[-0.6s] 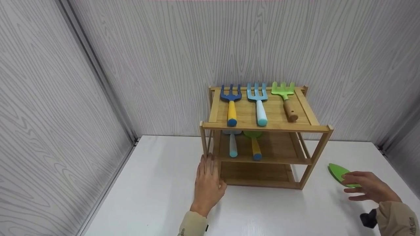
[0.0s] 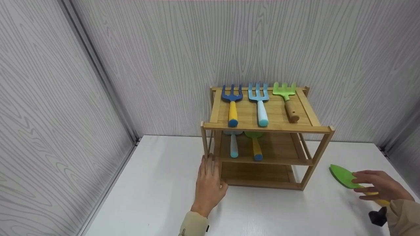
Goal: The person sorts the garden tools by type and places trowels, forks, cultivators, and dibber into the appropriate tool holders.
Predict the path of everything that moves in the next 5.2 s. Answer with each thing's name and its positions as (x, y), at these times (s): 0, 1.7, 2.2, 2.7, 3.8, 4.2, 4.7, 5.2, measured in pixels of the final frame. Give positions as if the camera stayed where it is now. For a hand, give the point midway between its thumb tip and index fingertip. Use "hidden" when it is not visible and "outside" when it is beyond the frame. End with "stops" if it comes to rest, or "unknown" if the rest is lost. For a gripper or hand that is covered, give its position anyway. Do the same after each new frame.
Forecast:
green trowel with yellow handle: (357, 186) (357, 186) (353, 188) (348, 190) (341, 189) stops

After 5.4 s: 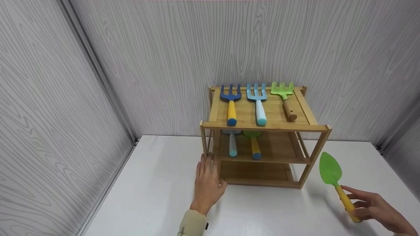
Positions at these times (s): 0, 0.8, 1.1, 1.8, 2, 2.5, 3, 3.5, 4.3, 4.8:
green trowel with yellow handle: (337, 186) (332, 187) (329, 187) (317, 182) (312, 179) (300, 167) (295, 160) (291, 154) (284, 147) hidden
right hand: (344, 196) (337, 197) (334, 196) (322, 191) (319, 189) (309, 178) (301, 169) (294, 163) (286, 152) unknown

